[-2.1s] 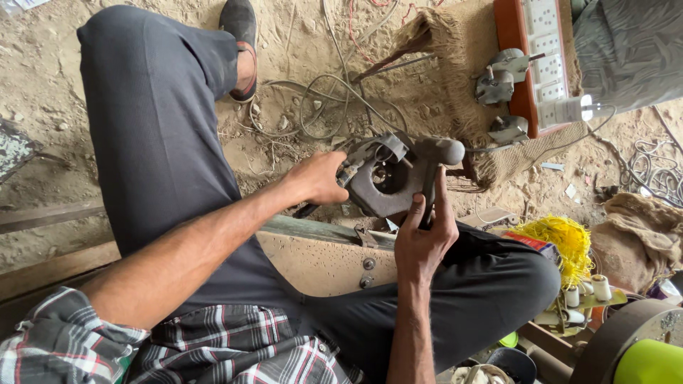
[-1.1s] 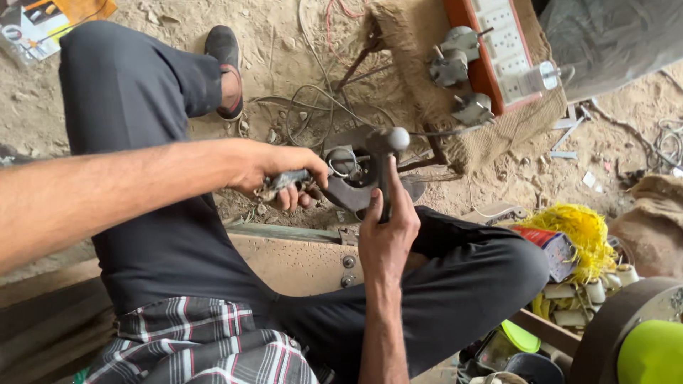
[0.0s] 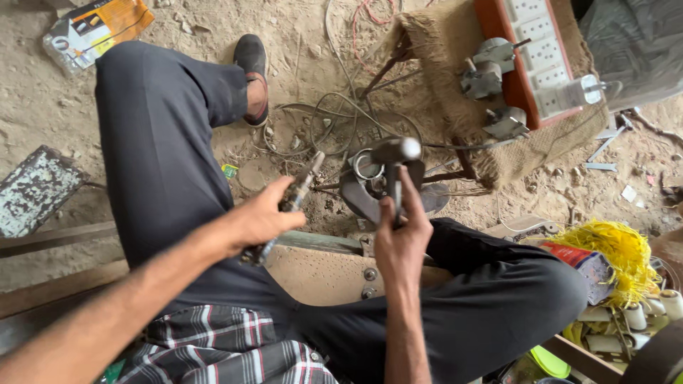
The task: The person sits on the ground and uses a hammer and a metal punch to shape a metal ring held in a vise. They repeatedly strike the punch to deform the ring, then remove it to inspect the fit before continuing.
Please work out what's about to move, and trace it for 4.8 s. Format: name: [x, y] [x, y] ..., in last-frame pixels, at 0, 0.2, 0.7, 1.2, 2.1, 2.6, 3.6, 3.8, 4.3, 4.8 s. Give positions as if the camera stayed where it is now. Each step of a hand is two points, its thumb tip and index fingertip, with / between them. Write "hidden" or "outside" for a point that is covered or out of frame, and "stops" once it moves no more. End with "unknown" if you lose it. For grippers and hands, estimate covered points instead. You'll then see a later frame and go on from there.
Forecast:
metal hammer: [393, 181] [424, 192] [434, 201] [436, 200] [433, 199] [432, 194] [430, 190] [427, 188] [433, 202] [430, 238]
black-handled pliers: [290, 201] [314, 217] [325, 238] [328, 227] [334, 198] [327, 175] [345, 188] [359, 184] [357, 186] [354, 166]
silver metal ring with pin: [368, 164] [368, 164] [368, 164] [368, 164] [364, 161] [375, 155] [385, 192] [392, 186] [390, 188] [409, 161]
left hand: [305, 221]/[296, 203] [325, 236]/[311, 212] [339, 245]/[338, 235] [334, 236]/[344, 218] [347, 214]/[336, 201] [319, 191]/[320, 166] [307, 186]/[351, 168] [321, 187]/[363, 161] [325, 189]/[353, 171] [332, 178]/[347, 159]
right hand: [385, 200]/[403, 167] [412, 202]/[439, 177] [425, 207]/[452, 182] [425, 208]/[451, 185] [423, 206]/[450, 183] [424, 205]/[448, 183] [419, 205]/[446, 178] [416, 204]/[442, 178] [418, 226]/[450, 195] [414, 251]/[443, 228]

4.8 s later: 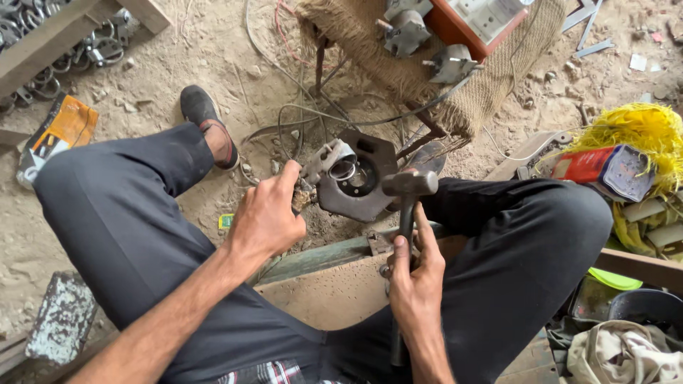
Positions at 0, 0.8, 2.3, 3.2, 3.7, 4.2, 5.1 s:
metal hammer: [407, 219] [416, 176] [384, 185] [421, 153] [422, 167] [409, 170] [380, 164]
black-handled pliers: [303, 186] [339, 166] [357, 178] [357, 179] [346, 176] [325, 198] [327, 207]
silver metal ring with pin: [341, 163] [364, 149] [367, 146] [365, 155] [360, 150] [343, 162] [332, 165]
left hand: [288, 208]/[293, 183] [314, 171]/[322, 161] [370, 204]/[335, 162] [347, 204]/[339, 180] [345, 200]/[327, 167] [333, 223]/[315, 185] [324, 233]/[313, 197]
right hand: [396, 240]/[416, 203] [408, 207]/[429, 159] [380, 200]/[393, 170] [416, 180]/[435, 133] [414, 183]/[430, 146] [404, 189]/[418, 150] [378, 186]/[388, 147]

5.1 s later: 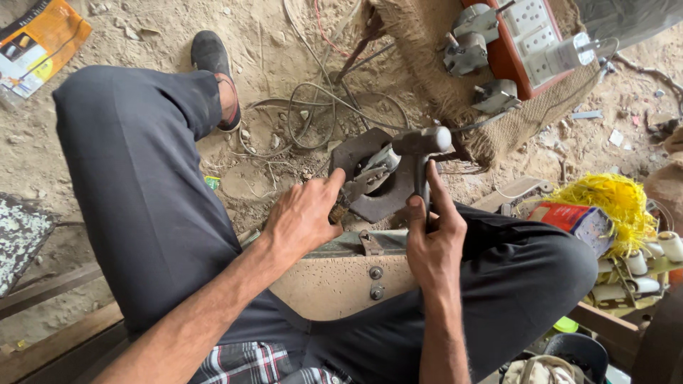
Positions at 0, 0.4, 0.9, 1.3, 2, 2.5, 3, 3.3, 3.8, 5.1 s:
metal hammer: [420, 173] [415, 175] [421, 177] [433, 181] [381, 171] [373, 167] [376, 166] [376, 166] [376, 168] [384, 164]
black-handled pliers: [345, 198] [346, 200] [335, 199] [308, 200] [311, 193] [314, 184] [314, 184] [314, 184] [313, 185] [306, 215]
silver metal ring with pin: [384, 161] [386, 167] [360, 149] stops
left hand: [334, 223]/[333, 184] [329, 219]/[335, 185] [345, 220]/[336, 184] [323, 200]/[315, 199] [327, 206]/[315, 204] [317, 206]/[315, 190] [314, 207]/[314, 196] [314, 207]/[313, 195] [314, 209]/[311, 192] [320, 206]/[319, 200]
right hand: [411, 194]/[432, 159] [412, 200]/[423, 160] [415, 202]/[432, 167] [419, 199]/[446, 164] [376, 196]/[385, 151] [371, 191]/[386, 155] [374, 191]/[391, 154] [373, 190]/[391, 153] [373, 193]/[392, 154] [382, 191]/[399, 150]

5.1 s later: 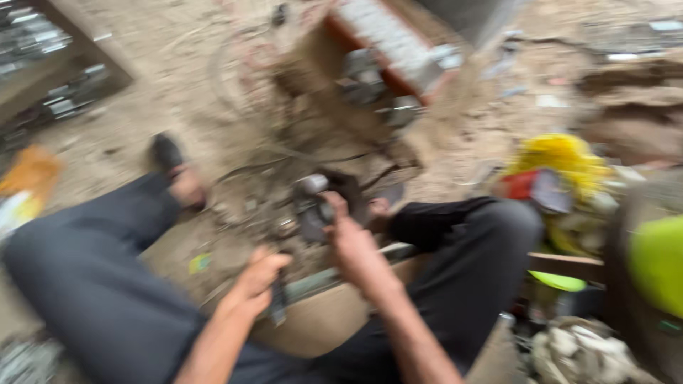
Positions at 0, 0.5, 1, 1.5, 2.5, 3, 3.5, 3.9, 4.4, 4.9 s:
metal hammer: [320, 207] [319, 213] [317, 214] [325, 214] [323, 212] [318, 215] [356, 211] [356, 210] [355, 217] [350, 200]
black-handled pliers: [280, 272] [282, 246] [287, 237] [281, 234] [295, 228] [286, 238] [283, 246] [299, 262] [298, 256] [255, 229]
silver metal ring with pin: [304, 192] [304, 192] [304, 192] [304, 192] [304, 192] [304, 192] [286, 195] [301, 209] [306, 209] [279, 188]
left hand: [289, 259]/[287, 253] [297, 257]/[294, 230] [302, 246]/[281, 222] [292, 245]/[282, 227] [309, 245]/[292, 230] [302, 248]/[299, 247] [304, 247]/[300, 252] [314, 251]/[318, 267] [319, 254]/[312, 270] [275, 242]/[264, 250]
right hand: [328, 230]/[328, 191] [322, 232]/[326, 195] [320, 236]/[323, 198] [319, 227]/[322, 204] [320, 229]/[323, 211] [314, 234]/[324, 228] [337, 228]/[346, 221] [341, 225]/[351, 230] [337, 238]/[344, 233] [348, 221]/[370, 169]

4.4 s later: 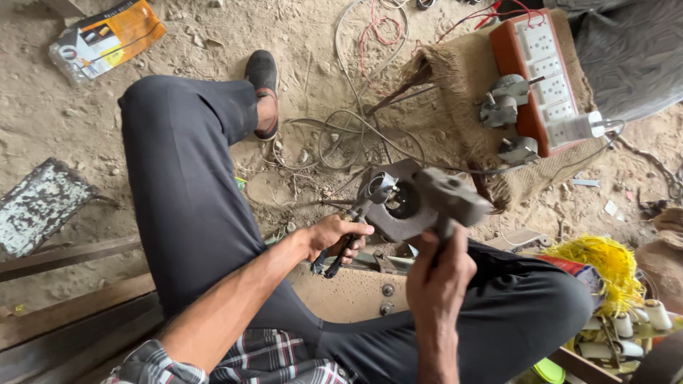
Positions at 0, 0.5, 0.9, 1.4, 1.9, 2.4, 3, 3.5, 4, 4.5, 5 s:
metal hammer: [446, 220] [436, 202] [423, 219] [445, 231] stops
black-handled pliers: [352, 222] [329, 176] [335, 177] [343, 178] [339, 175] stops
silver metal ring with pin: [381, 187] [368, 154] [375, 165] [382, 180] [381, 174] [380, 175] stops
left hand: [371, 232]/[356, 241] [339, 198]/[325, 199] [339, 195]/[331, 183] [342, 189]/[331, 179] [341, 187]/[331, 178] [337, 188]/[330, 181] [320, 183]/[322, 183] stops
right hand: [432, 228]/[432, 227] [429, 219]/[478, 186] [425, 193]/[433, 171] [406, 187]/[404, 176] [395, 190]/[399, 185] [390, 195]/[395, 191] [427, 178]/[425, 167] [383, 196]/[382, 184] [380, 194]/[381, 188] [383, 192]/[383, 187] [374, 196]/[378, 192]

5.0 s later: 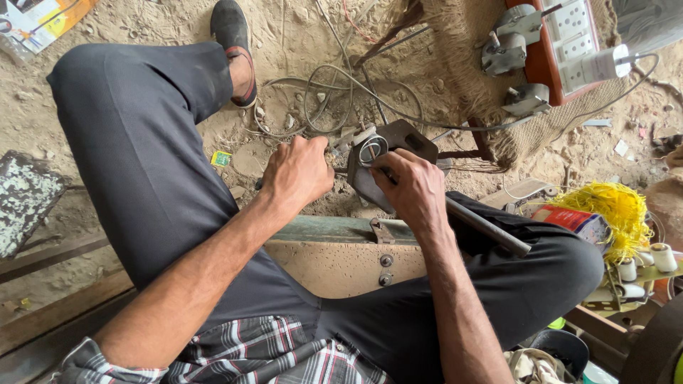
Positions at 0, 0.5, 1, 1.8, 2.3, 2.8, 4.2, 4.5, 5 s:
black-handled pliers: [331, 151] [332, 152] [331, 151] [326, 159] [327, 157] [324, 179] [328, 157] stops
silver metal ring with pin: [371, 148] [373, 149] [372, 149] [371, 150] [374, 147] [383, 140] [375, 151] stops
left hand: [317, 163]/[316, 157] [322, 164]/[318, 159] [320, 165]/[318, 155] [338, 176]/[321, 161] [336, 173]/[321, 162] [350, 186]/[334, 189] [332, 168]/[316, 155] stops
right hand: [373, 172]/[376, 167] [370, 172]/[371, 165] [366, 169]/[373, 160] [369, 175]/[373, 173] [372, 173]/[375, 164] [377, 173]/[381, 154] [371, 173]/[375, 167] [374, 172]/[375, 165] [378, 167]/[381, 162]

